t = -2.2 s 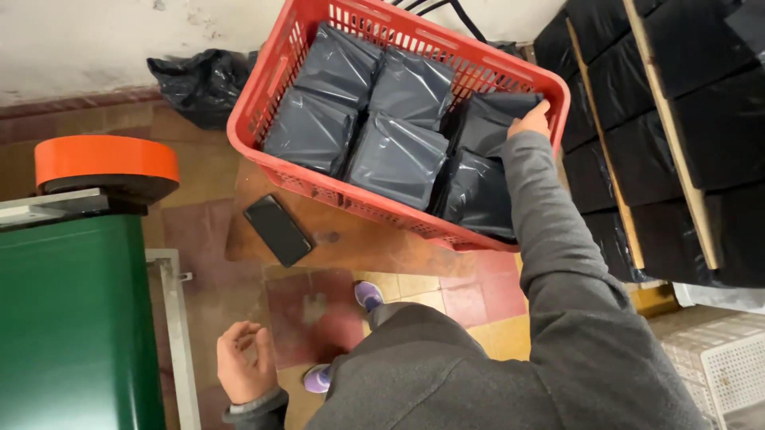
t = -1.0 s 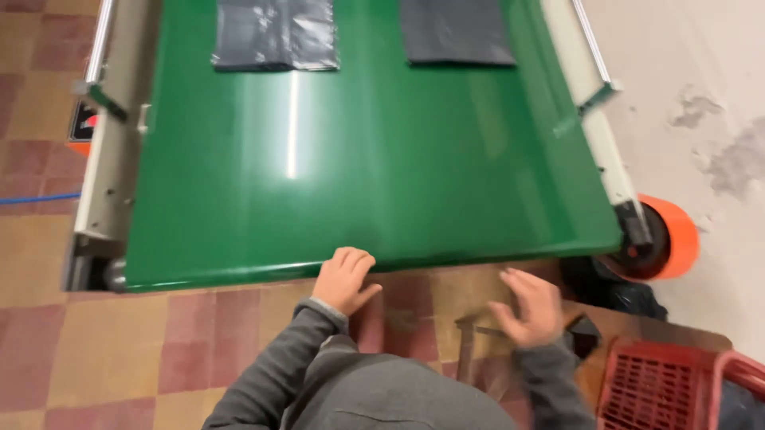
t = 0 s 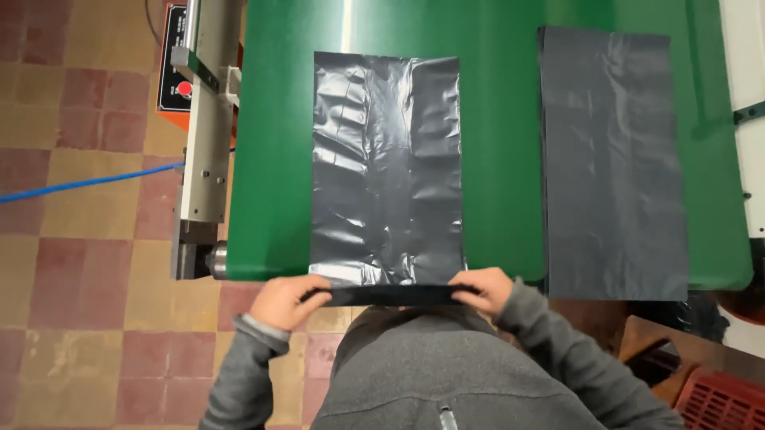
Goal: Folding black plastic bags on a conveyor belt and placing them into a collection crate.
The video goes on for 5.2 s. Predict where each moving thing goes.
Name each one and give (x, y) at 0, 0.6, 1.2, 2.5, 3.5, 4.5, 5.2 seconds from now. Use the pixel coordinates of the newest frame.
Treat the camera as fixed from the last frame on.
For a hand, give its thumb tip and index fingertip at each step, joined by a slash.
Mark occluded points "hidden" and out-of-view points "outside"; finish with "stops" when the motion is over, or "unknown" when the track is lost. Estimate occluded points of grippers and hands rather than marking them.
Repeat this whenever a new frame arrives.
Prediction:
glossy black plastic bag: (387, 179) (366, 140) (368, 133) (386, 191) (389, 177) stops
matte black plastic bag: (612, 165) (612, 165) (612, 165) (612, 165) (570, 162) (534, 156) (557, 154)
left hand: (326, 293)/(324, 284) (304, 95)/(295, 92) (328, 99)/(316, 93) (361, 184)/(365, 201) (533, 274)/(558, 259) (509, 82)/(494, 83) (498, 107)/(516, 115)
right hand: (455, 289)/(452, 279) (409, 91)/(413, 83) (402, 103)/(406, 88) (385, 235)/(377, 227) (625, 289)/(637, 250) (595, 85)/(600, 65) (640, 172)/(641, 161)

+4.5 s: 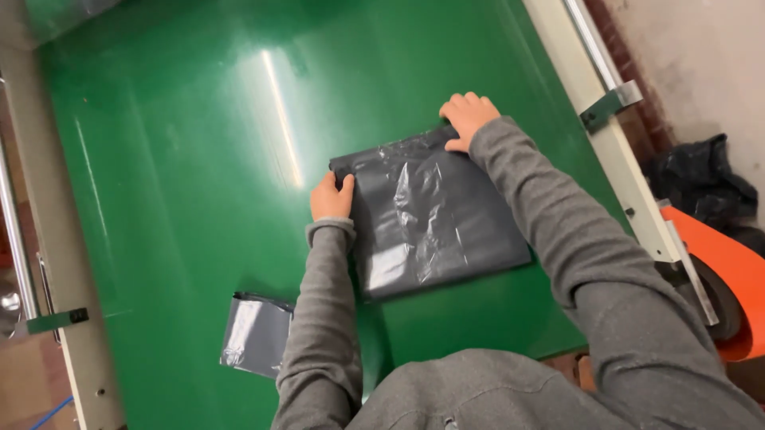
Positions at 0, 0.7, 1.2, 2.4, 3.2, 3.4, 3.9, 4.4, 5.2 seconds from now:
glossy black plastic bag: (257, 336) (257, 336) (257, 336) (257, 336) (247, 305) (256, 348) outside outside outside
matte black plastic bag: (428, 215) (432, 224) (447, 235) (469, 255) (321, 282) (298, 304) (372, 391) outside outside
left hand: (352, 176)/(339, 177) (325, 243)/(362, 224) (408, 318)/(402, 311) (378, 381)/(364, 370) (249, 320)/(224, 309) (249, 334)/(235, 321) outside outside outside
right hand: (446, 145)/(443, 120) (499, 270)/(491, 264) (442, 331)/(427, 314) (445, 339)/(450, 307) (275, 344)/(283, 311) (262, 373)/(257, 333) outside outside outside

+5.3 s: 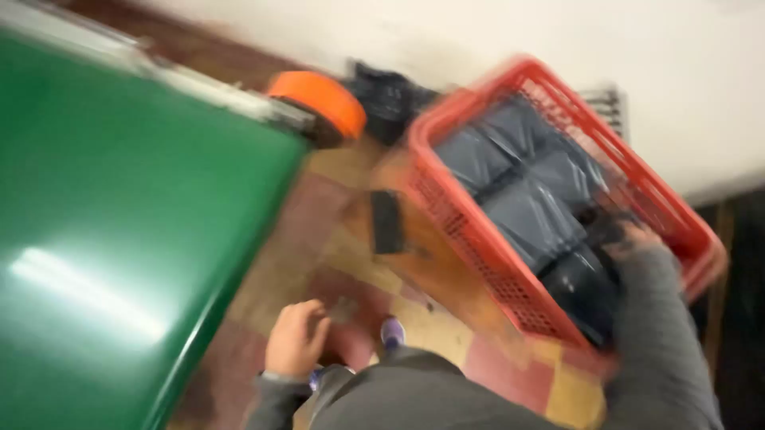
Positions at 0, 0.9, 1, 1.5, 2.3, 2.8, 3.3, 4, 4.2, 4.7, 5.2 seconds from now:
matte black plastic bag: hidden (213, 224) (213, 224) (213, 224) (213, 224) (213, 224) (213, 224) (213, 224) (213, 224) (213, 224) (189, 246)
left hand: (327, 322)/(319, 307) outside outside outside outside (29, 418)/(7, 422) outside outside outside outside (248, 355)/(245, 335)
right hand: (588, 231)/(593, 200) outside outside (217, 429)/outside (46, 344)/(39, 334) (52, 340)/(41, 331) (97, 420)/outside outside outside (195, 403)/(184, 384) (321, 264)/(287, 253)

